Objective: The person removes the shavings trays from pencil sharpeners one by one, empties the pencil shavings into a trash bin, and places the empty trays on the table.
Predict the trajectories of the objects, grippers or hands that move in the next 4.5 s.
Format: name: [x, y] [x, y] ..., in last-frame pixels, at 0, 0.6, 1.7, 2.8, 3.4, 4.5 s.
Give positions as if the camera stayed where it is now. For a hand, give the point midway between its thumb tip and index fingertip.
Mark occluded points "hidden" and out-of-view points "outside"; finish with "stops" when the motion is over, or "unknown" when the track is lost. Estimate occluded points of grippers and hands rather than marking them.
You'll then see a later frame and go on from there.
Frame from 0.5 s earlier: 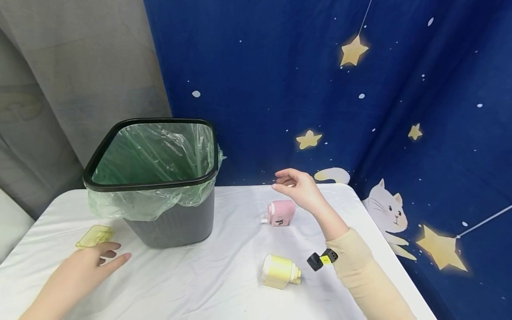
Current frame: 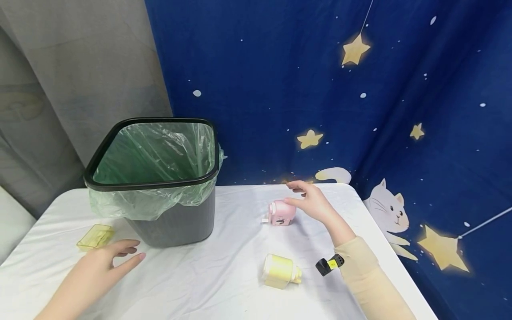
pink pencil sharpener: [282, 213] [282, 213] [282, 213] [280, 213] [276, 212] [268, 217]
left hand: [137, 253] [147, 250] [163, 255] [180, 259] [187, 252] [205, 241]
right hand: [282, 193] [289, 201] [285, 213] [283, 215] [280, 213] [274, 221]

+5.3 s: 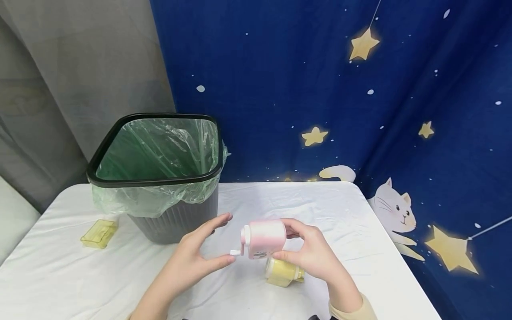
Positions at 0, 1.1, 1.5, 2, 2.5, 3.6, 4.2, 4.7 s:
pink pencil sharpener: [265, 239] [254, 260] [253, 262] [249, 265] [248, 266] [233, 259] [229, 257] [220, 257]
left hand: [228, 238] [243, 261] [243, 268] [238, 270] [238, 274] [222, 265] [218, 262] [209, 262]
right hand: [268, 240] [259, 261] [259, 264] [260, 267] [258, 270] [274, 257] [276, 254] [276, 252]

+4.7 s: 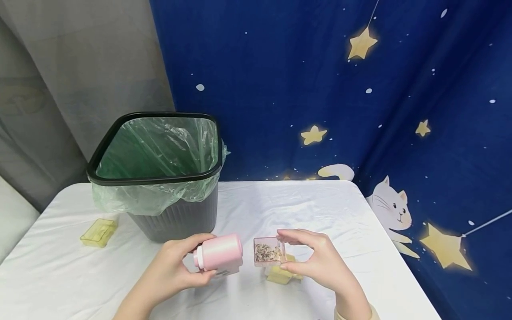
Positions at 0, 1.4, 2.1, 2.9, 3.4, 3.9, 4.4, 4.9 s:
pink pencil sharpener: [220, 254] [210, 265] [209, 272] stops
clear pink shavings tray: [270, 252] [275, 235] [275, 225] [277, 212] [282, 206] [284, 197] [280, 188] [275, 177]
left hand: [209, 260] [201, 269] [201, 276] [197, 277] [166, 263] [129, 232] [95, 196] [87, 173]
right hand: [275, 250] [281, 234] [283, 223] [285, 211] [291, 205] [293, 197] [290, 188] [284, 178]

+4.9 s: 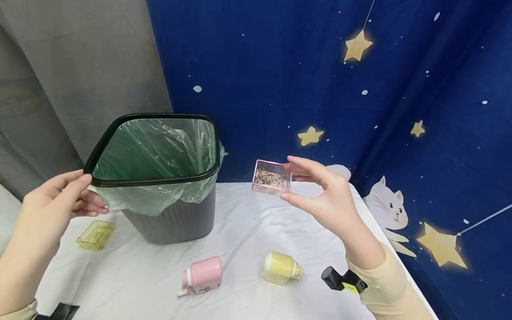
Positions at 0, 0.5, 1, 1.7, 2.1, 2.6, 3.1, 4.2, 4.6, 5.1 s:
clear pink shavings tray: [272, 178] [267, 173] [259, 159] [249, 135] [243, 122] [221, 116] [205, 115] [186, 119] [184, 120] [182, 120]
left hand: [84, 175] [94, 182] [82, 175] [89, 182] [86, 184] [90, 178] [85, 169] [81, 174] stops
right hand: [282, 179] [276, 173] [267, 160] [258, 134] [248, 122] [226, 114] [208, 114] [190, 117] [183, 120] [183, 120]

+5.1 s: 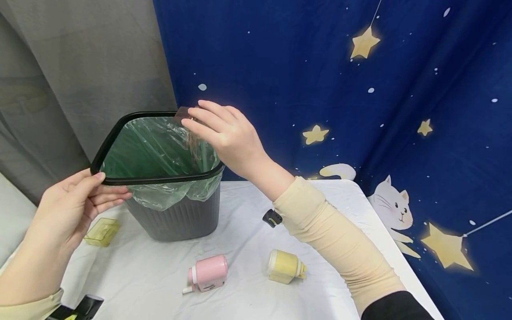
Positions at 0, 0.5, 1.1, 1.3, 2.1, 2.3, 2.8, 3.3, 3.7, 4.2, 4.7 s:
clear pink shavings tray: [188, 119] [185, 117] [185, 120] [183, 121] [183, 128] [181, 128] [195, 133] [202, 135] [197, 132] [187, 121] [179, 115]
right hand: [189, 119] [185, 122] [180, 128] [179, 133] [179, 137] [179, 138] [192, 142] [198, 145] [194, 141] [184, 133] [175, 131]

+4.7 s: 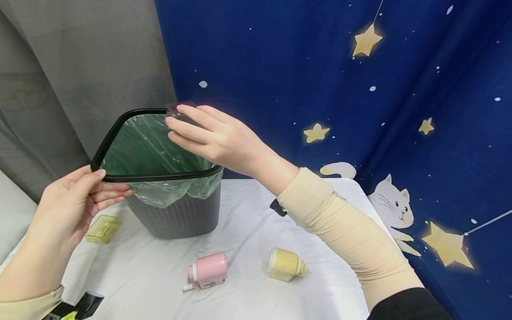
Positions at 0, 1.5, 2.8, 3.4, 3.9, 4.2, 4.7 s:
clear pink shavings tray: [180, 113] [190, 111] [225, 114] [250, 121] [270, 134] [278, 145] [293, 163]
right hand: [177, 128] [191, 117] [225, 115] [251, 122] [272, 135] [280, 147] [295, 164]

